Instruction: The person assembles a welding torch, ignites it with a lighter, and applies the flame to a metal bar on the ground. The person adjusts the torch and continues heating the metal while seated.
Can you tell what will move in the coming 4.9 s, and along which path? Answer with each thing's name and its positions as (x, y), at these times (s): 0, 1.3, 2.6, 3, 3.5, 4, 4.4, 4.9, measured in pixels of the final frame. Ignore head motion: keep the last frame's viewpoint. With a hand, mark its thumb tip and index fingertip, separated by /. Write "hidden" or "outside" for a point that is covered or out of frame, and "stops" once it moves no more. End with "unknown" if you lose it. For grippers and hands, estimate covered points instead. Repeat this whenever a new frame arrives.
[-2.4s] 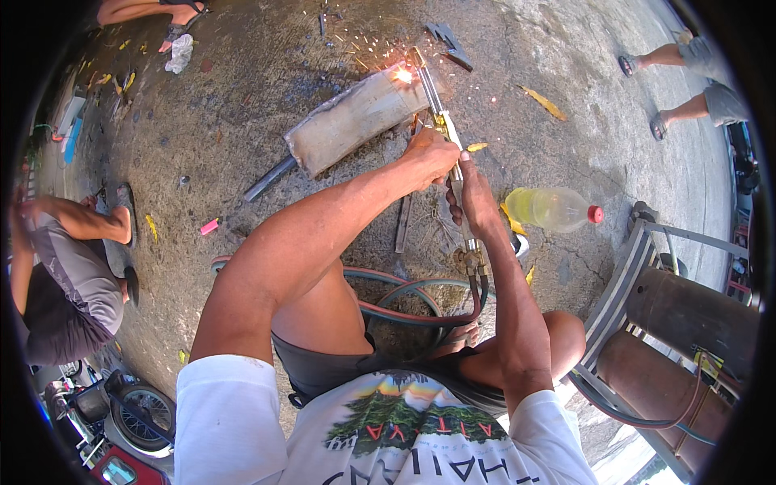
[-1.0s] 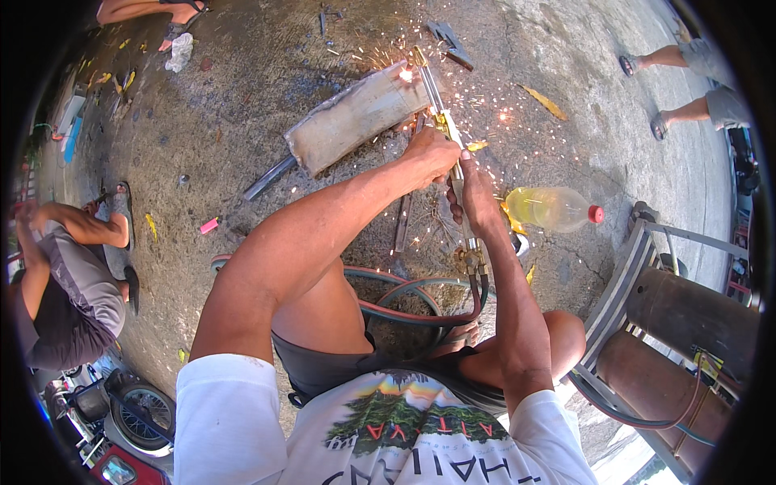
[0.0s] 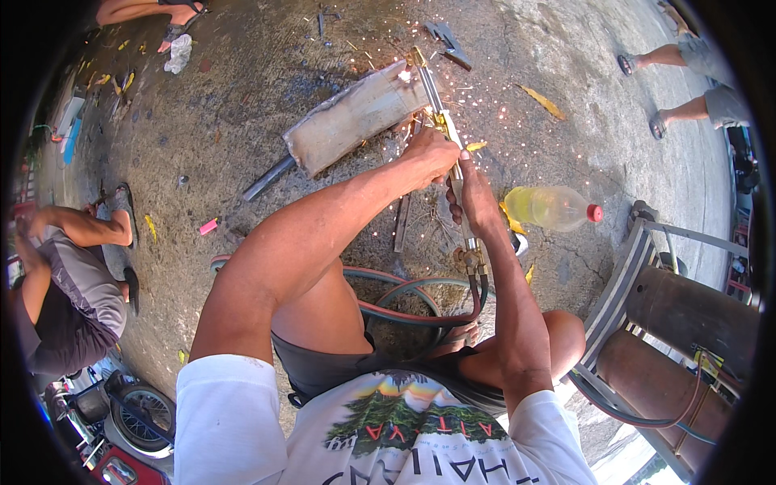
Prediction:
brass and steel gas cutting torch: (457, 148) (457, 148) (457, 149) (457, 148) (458, 149) (463, 153) (480, 147) (462, 153)
left hand: (451, 151)/(447, 164) (451, 153)/(447, 165) (452, 152)/(449, 163) (452, 151)/(449, 163) (451, 154)/(449, 165) (461, 154)/(451, 163) (477, 153)/(470, 159) (461, 159)/(458, 168)
right hand: (466, 152)/(447, 184) (467, 153)/(450, 185) (466, 153)/(448, 181) (467, 151)/(449, 185) (467, 153)/(449, 186) (486, 154)/(454, 185) (505, 153)/(467, 177) (481, 160)/(456, 184)

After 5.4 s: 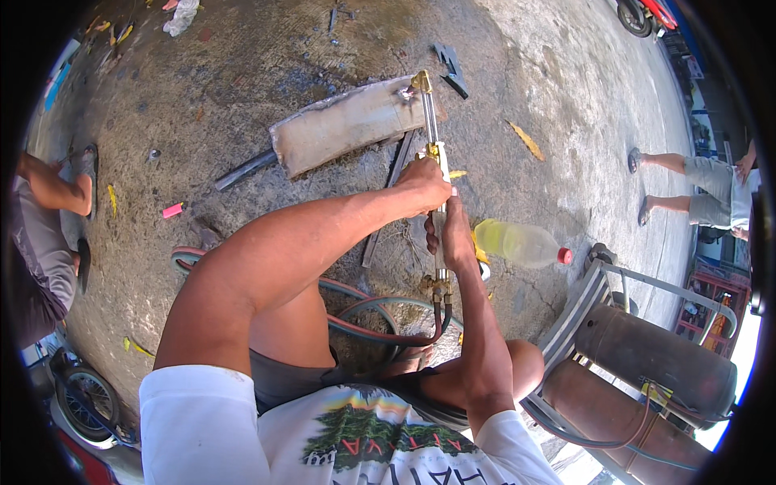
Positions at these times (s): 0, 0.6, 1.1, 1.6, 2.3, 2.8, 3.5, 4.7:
brass and steel gas cutting torch: (441, 182) (443, 180) (443, 181) (444, 180) (445, 179) (442, 178) (456, 176) (449, 169)
left hand: (440, 187)/(435, 196) (445, 186)/(437, 195) (444, 187)/(435, 194) (443, 187)/(436, 195) (445, 187)/(436, 194) (439, 185)/(433, 191) (448, 181)/(443, 180) (448, 175)/(440, 178)

